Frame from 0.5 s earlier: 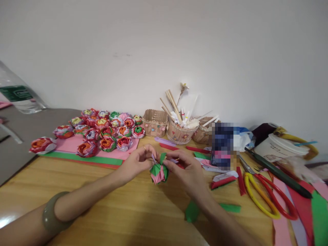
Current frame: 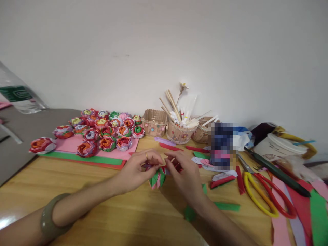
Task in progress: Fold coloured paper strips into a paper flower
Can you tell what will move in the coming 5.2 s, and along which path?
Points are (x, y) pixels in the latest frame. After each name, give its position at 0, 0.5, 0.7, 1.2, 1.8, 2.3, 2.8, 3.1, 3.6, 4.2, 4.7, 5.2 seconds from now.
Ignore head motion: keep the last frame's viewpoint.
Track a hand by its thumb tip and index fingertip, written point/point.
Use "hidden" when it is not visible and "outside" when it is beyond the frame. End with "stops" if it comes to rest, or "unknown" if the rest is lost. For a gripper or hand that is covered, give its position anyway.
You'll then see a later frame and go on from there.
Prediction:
green, pink and lilac paper flower: (158, 175) (158, 168) (157, 168) (155, 163) (164, 171) (158, 172) stops
left hand: (158, 165)/(162, 166) (157, 166)/(162, 161) (156, 164)/(160, 160) (153, 159)/(155, 156) (151, 170)/(162, 170) (159, 166)/(161, 162) (157, 164)/(156, 161) (158, 163)/(156, 160) (161, 163)/(155, 162) (160, 163)/(158, 166) (160, 163)/(156, 166) (158, 160)/(159, 163)
right hand: (168, 159)/(163, 154) (166, 166)/(161, 159) (166, 166)/(158, 159) (166, 166)/(157, 160) (180, 156)/(172, 153) (168, 165)/(163, 161) (161, 166)/(159, 160) (163, 166)/(157, 159) (165, 164)/(160, 160) (165, 164)/(162, 159) (167, 163)/(164, 161) (166, 162)/(166, 165)

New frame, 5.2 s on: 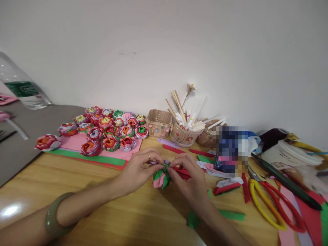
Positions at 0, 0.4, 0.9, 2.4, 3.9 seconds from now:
green, pink and lilac paper flower: (161, 176) (161, 177) (158, 178) (163, 163) (162, 162)
left hand: (162, 165)/(163, 168) (160, 164)/(162, 165) (162, 169)/(159, 168) (159, 158)/(156, 161) (159, 151)/(156, 153)
right hand: (171, 167)/(170, 170) (165, 168)/(166, 170) (164, 170)/(162, 173) (165, 167)/(170, 174) (157, 178)/(173, 149)

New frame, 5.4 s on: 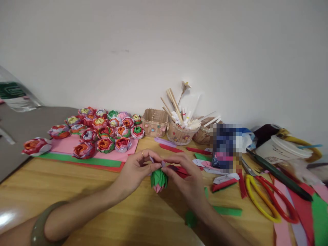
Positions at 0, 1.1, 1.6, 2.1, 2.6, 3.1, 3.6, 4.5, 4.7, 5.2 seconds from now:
green, pink and lilac paper flower: (158, 177) (158, 179) (154, 184) (154, 185) (155, 183) (157, 179) (157, 183) (159, 162) (159, 162) (157, 158)
left hand: (164, 165)/(160, 162) (160, 170)/(160, 172) (160, 165)/(156, 168) (162, 171)/(158, 172) (161, 170)/(158, 168) (161, 166)/(156, 165) (157, 169)/(155, 170) (155, 158)/(154, 161) (153, 155)/(151, 158) (152, 148)/(149, 150)
right hand: (163, 167)/(163, 162) (163, 171)/(168, 176) (161, 169)/(164, 172) (161, 169)/(163, 172) (164, 171)/(161, 173) (161, 167)/(161, 170) (165, 172)/(161, 175) (163, 164)/(163, 173) (163, 164)/(164, 173) (170, 163)/(173, 173)

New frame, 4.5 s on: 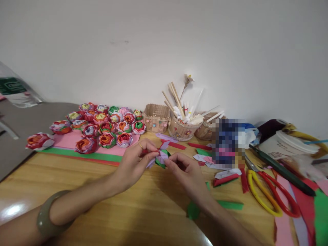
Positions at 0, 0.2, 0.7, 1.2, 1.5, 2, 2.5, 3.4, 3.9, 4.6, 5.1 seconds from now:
green, pink and lilac paper flower: (161, 157) (161, 157) (159, 153) (163, 169) (160, 171) (164, 165) (160, 170) (159, 169) (160, 167) (161, 176) (158, 187)
left hand: (157, 153)/(156, 156) (155, 150)/(153, 153) (154, 143)/(151, 145) (159, 156)/(157, 155) (162, 161)/(163, 158) (160, 158)/(164, 155) (161, 162)/(161, 160) (163, 162)/(159, 158) (162, 162)/(160, 161) (164, 165)/(160, 167) (163, 166)/(159, 166)
right hand: (165, 159)/(166, 168) (165, 159)/(166, 168) (172, 158)/(175, 168) (167, 158)/(164, 156) (165, 161)/(162, 155) (169, 160)/(166, 155) (165, 164)/(168, 166) (167, 160)/(164, 161) (169, 162)/(164, 165) (167, 164)/(163, 166) (164, 167)/(164, 171)

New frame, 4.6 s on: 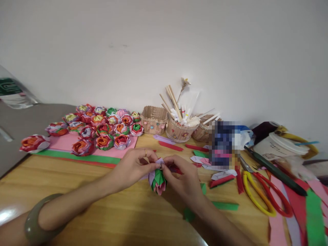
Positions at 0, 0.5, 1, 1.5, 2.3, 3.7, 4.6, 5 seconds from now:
green, pink and lilac paper flower: (158, 178) (154, 188) (153, 185) (156, 177) (158, 175) (156, 158) (157, 173) (157, 174)
left hand: (160, 167)/(157, 168) (160, 168)/(156, 168) (157, 169)/(156, 169) (159, 165)/(157, 166) (159, 160)/(159, 159) (150, 144)/(142, 146) (160, 163)/(157, 158) (158, 164)/(155, 161)
right hand: (164, 165)/(160, 168) (160, 169)/(160, 173) (160, 169)/(158, 171) (162, 165)/(159, 166) (165, 167)/(159, 166) (172, 153)/(172, 159) (160, 161)/(161, 160) (161, 164)/(162, 164)

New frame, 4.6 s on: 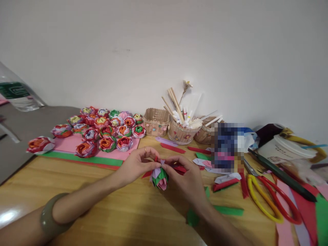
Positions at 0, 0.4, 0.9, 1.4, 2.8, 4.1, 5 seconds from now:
green, pink and lilac paper flower: (159, 176) (160, 176) (159, 180) (157, 187) (159, 181) (159, 164) (156, 163)
left hand: (162, 166)/(159, 160) (161, 167)/(157, 164) (161, 168)/(158, 167) (160, 174)/(158, 172) (160, 170)/(157, 169) (154, 157)/(155, 161) (155, 147)/(150, 150)
right hand: (163, 164)/(163, 163) (163, 166)/(164, 166) (162, 169)/(163, 170) (159, 174)/(164, 175) (163, 169)/(160, 172) (159, 166)/(163, 173) (165, 159)/(164, 153)

